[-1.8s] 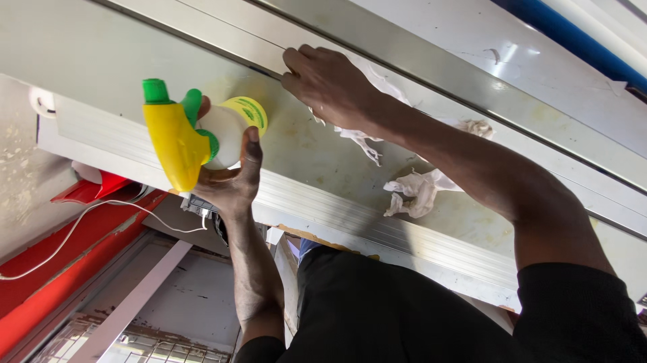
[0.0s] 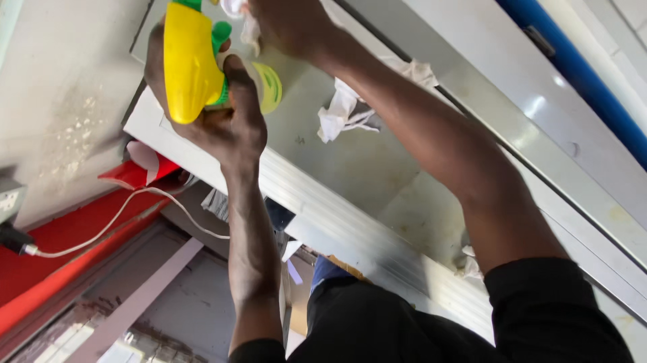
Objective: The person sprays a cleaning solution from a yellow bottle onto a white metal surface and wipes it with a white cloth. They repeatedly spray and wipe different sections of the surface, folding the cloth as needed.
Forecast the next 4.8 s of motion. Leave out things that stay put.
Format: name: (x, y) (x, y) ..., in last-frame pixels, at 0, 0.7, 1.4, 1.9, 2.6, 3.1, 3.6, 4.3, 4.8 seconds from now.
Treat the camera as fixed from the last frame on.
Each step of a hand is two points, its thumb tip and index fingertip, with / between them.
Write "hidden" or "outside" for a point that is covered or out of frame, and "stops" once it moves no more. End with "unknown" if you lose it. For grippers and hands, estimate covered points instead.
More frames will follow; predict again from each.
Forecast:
yellow spray bottle with green nozzle: (222, 79) (220, 82) (259, 138) (327, 181) (338, 181) (327, 191) (343, 183) (351, 178) (420, 254)
long white cloth: (354, 86) (448, 146) (547, 211) (553, 216) (560, 224) (564, 219) (550, 211) (539, 212) (569, 223)
left hand: (227, 74)/(175, 46) (227, 69)/(179, 50) (247, 110)/(212, 95) (322, 179)/(307, 163) (359, 166)/(329, 146) (340, 179)/(310, 160) (359, 171)/(330, 155) (376, 177)/(350, 151) (448, 277)/(439, 239)

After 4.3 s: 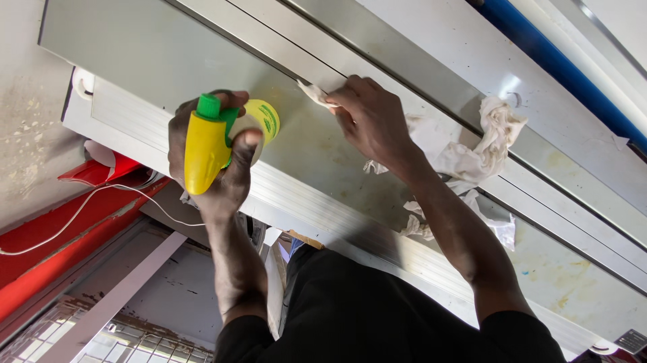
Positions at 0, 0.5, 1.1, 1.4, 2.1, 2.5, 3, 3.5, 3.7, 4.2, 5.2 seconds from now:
yellow spray bottle with green nozzle: (231, 135) (333, 205) (340, 214) (341, 214) (345, 215) (357, 230) (359, 228) (341, 220) (314, 196) (223, 136) (196, 139)
long white cloth: (455, 156) (476, 162) (481, 167) (484, 173) (477, 169) (457, 183) (460, 175) (458, 182) (465, 197) (459, 187) (478, 195)
left hand: (258, 132)/(223, 108) (366, 227)/(356, 193) (379, 226)/(360, 209) (382, 230)/(365, 216) (381, 242)/(359, 219) (389, 259)/(371, 233) (395, 256)/(373, 240) (383, 239)/(366, 230) (358, 212)/(331, 202) (240, 130)/(206, 122) (392, 185)/(386, 185)
right hand: (337, 112)/(330, 104) (404, 121)/(394, 112) (424, 131)/(406, 128) (425, 139)/(407, 135) (441, 153)/(439, 141) (488, 160)/(485, 150) (490, 152)/(491, 140) (458, 164)/(451, 155) (476, 172)/(468, 160) (436, 158)/(430, 147) (393, 180)/(395, 132)

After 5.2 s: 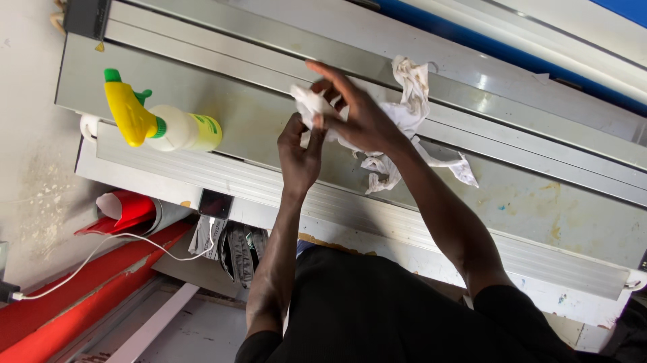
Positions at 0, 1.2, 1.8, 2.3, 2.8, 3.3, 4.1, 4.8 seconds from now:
long white cloth: (389, 113) (375, 114) (374, 115) (367, 108) (360, 107) (361, 107) (357, 103) (351, 96)
left hand: (324, 126)/(325, 132) (313, 129)/(323, 121) (283, 108)/(296, 103) (251, 102)/(248, 67) (237, 93)/(236, 81) (233, 91)/(231, 80) (239, 116)/(227, 97) (238, 114)/(226, 100)
right hand: (318, 114)/(307, 78) (302, 112)/(302, 105) (299, 126)/(297, 103) (284, 91)/(264, 83) (263, 96)/(244, 79) (257, 92)/(244, 90) (233, 82)/(226, 79) (235, 79)/(219, 75)

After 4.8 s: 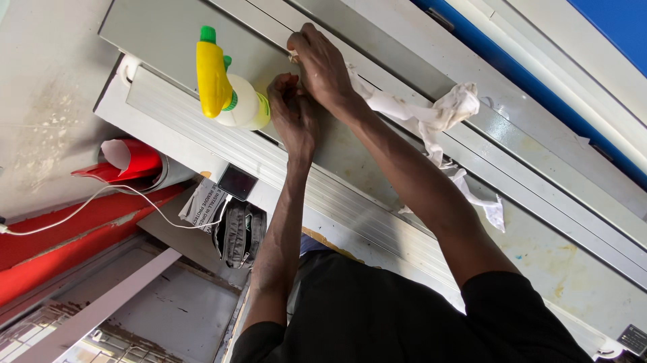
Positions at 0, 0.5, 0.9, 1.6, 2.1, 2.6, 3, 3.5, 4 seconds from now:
long white cloth: (420, 111) (418, 116) (418, 106) (385, 72) (396, 74) (410, 72) (405, 66) (398, 67) (413, 69)
right hand: (304, 59)/(291, 51) (318, 74)/(297, 54) (306, 66)/(294, 61) (252, 24)/(242, 25) (269, 51)/(271, 42) (334, 86)/(311, 67) (300, 59)/(275, 45) (274, 37)/(258, 29) (329, 81)/(327, 86)

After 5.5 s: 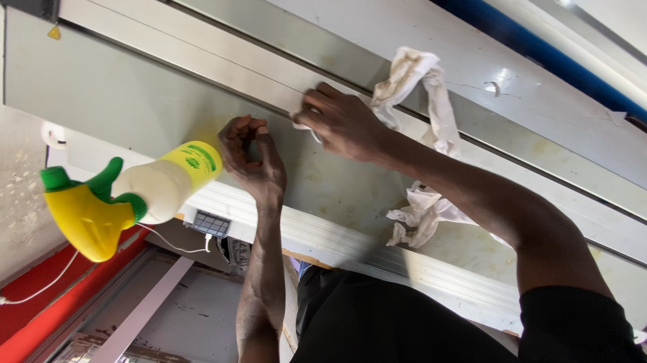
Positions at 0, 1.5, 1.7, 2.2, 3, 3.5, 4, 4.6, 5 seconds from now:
long white cloth: (409, 73) (363, 62) (352, 69) (304, 68) (375, 113) (507, 172) (493, 168) (350, 93) (326, 91)
small crumpled white rag: (418, 217) (418, 217) (418, 217) (414, 215) (409, 211) (424, 197) (424, 217) (363, 199) (368, 207)
left hand: (258, 133)/(250, 124) (235, 133)/(227, 130) (222, 137)/(202, 129) (222, 140)/(195, 128) (245, 138)/(246, 129) (282, 159)/(292, 142) (281, 139)/(292, 127) (279, 129)/(279, 112) (261, 127)/(254, 116)
right hand: (313, 127)/(301, 126) (240, 91)/(226, 98) (165, 59)/(159, 68) (114, 34)/(65, 36) (409, 170)/(377, 157) (521, 224)/(496, 206) (509, 206)/(493, 208) (324, 133)/(323, 143) (260, 108)/(263, 122)

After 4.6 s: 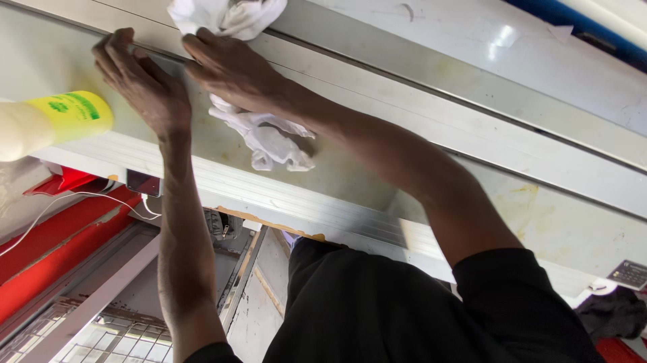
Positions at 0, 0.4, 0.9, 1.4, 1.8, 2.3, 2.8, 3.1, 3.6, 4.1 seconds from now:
long white cloth: (224, 18) (195, 17) (186, 19) (338, 77) (458, 116) (572, 165) outside outside (640, 221) (592, 224)
small crumpled white rag: (268, 139) (268, 146) (273, 142) (273, 142) (367, 169) (482, 226) (535, 250) stops
left hand: (132, 53)/(137, 38) (116, 53)/(106, 42) (96, 65)/(91, 48) (172, 99)/(183, 98) (367, 171)/(360, 157) (483, 231)/(498, 226) (551, 268)/(541, 251) (550, 253)/(554, 231) (490, 232)/(484, 225) (433, 213)/(415, 204)
right hand: (209, 66)/(203, 75) (124, 38)/(129, 52) (177, 78)/(168, 72) (372, 127)/(345, 118) (473, 166)/(448, 152) (566, 204)/(557, 192) outside outside (532, 229)/(552, 196) (469, 241)/(488, 202)

